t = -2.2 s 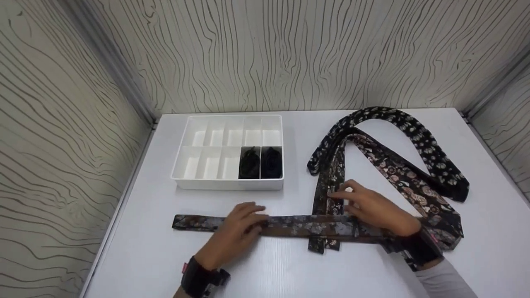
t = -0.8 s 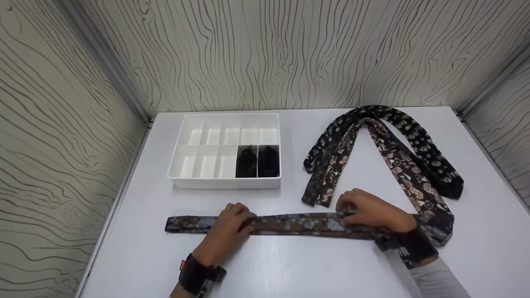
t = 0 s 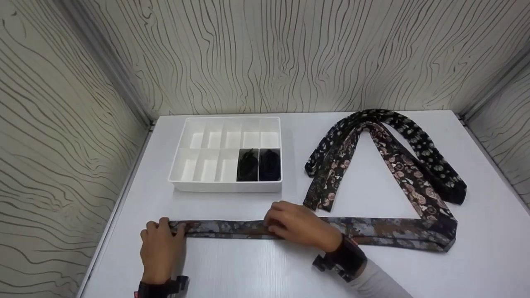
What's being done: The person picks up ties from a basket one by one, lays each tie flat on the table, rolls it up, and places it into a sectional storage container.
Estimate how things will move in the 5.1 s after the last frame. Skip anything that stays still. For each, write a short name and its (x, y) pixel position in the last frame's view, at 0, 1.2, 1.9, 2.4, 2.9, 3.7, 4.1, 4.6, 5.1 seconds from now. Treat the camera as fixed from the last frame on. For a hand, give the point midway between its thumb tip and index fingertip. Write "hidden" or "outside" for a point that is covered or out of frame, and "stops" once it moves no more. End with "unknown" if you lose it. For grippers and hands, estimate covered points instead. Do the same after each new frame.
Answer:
brown and grey floral tie: (319, 226) (321, 228) (327, 228) (331, 229) stops
left hand: (181, 229) (197, 228) (213, 228) (231, 231) (234, 237) (232, 237) (240, 238) (249, 241) (255, 242)
right hand: (275, 234) (259, 239) (259, 240) (259, 240) (255, 240) (237, 239) (245, 238) (254, 238) (257, 241)

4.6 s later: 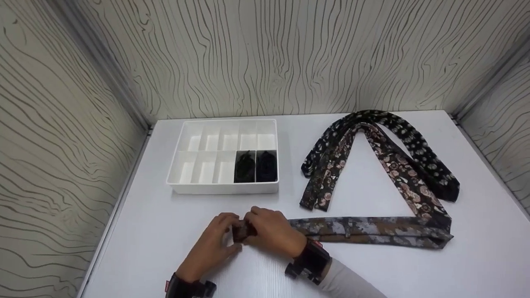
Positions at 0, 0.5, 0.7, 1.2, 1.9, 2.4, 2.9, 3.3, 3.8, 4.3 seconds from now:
left hand: (247, 241) (253, 242) (256, 241) (264, 244) (267, 243) (269, 244) (274, 244) (274, 244) (274, 246) (279, 245)
right hand: (252, 238) (255, 241) (257, 241) (261, 241) (268, 243) (270, 242) (273, 243) (274, 243) (274, 243) (280, 244)

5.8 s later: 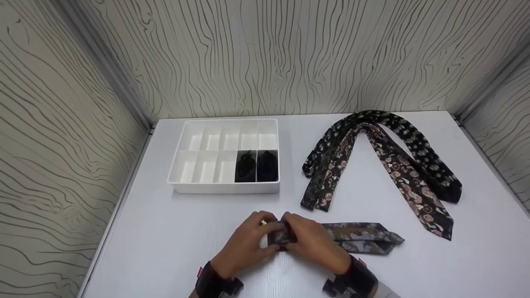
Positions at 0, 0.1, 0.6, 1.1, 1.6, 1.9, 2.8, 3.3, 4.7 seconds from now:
brown and grey floral tie: (331, 233) (331, 233) (281, 235) (284, 235) (286, 238) (290, 240) (292, 239) (294, 238) (294, 233)
left hand: (287, 243) (287, 243) (286, 244) (291, 242) (291, 245) (291, 250) (297, 245) (298, 246) (302, 241)
right hand: (288, 241) (289, 242) (288, 241) (291, 243) (293, 245) (301, 239) (299, 243) (300, 245) (305, 236)

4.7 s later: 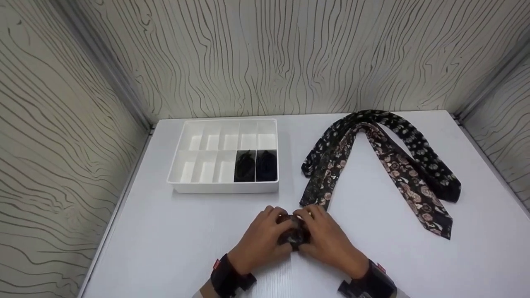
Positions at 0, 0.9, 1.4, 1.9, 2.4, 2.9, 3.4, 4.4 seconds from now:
brown and grey floral tie: (293, 233) (296, 232) (287, 220) (286, 217) (273, 201) (248, 173) (222, 157) (225, 160)
left hand: (301, 240) (298, 227) (296, 220) (297, 223) (285, 208) (258, 178) (229, 163) (234, 169)
right hand: (304, 235) (305, 236) (303, 227) (297, 227) (296, 201) (282, 175) stops

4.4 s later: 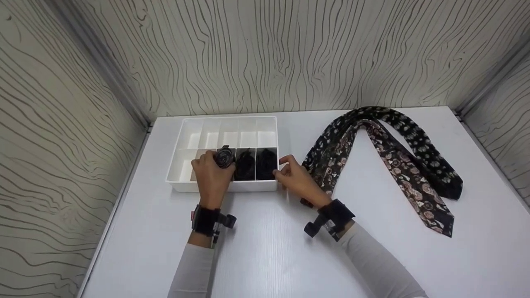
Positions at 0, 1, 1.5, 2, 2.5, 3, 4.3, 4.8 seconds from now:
black tie with pink flowers: (373, 129) (373, 129) (373, 129) (373, 129) (374, 130) (373, 149) (323, 200) (326, 215)
left hand: (233, 168) (234, 166) (235, 168) (232, 168) (263, 197) (303, 221) (204, 212) (200, 214)
right hand: (282, 175) (282, 175) (282, 174) (302, 189) (329, 203) (300, 222) (410, 200) (407, 215)

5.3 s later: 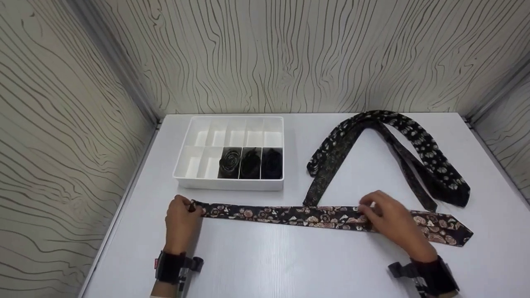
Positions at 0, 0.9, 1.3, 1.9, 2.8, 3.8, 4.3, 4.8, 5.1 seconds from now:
black tie with pink flowers: (330, 217) (322, 217) (322, 217) (324, 217) (373, 220) (361, 220) (365, 221) (362, 223) (360, 223)
left hand: (203, 213) (226, 210) (231, 210) (251, 210) (271, 219) (273, 224) (280, 224) (284, 229) (287, 231)
right hand: (366, 215) (334, 229) (334, 229) (335, 228) (334, 229) (277, 223) (285, 224) (287, 228) (287, 231)

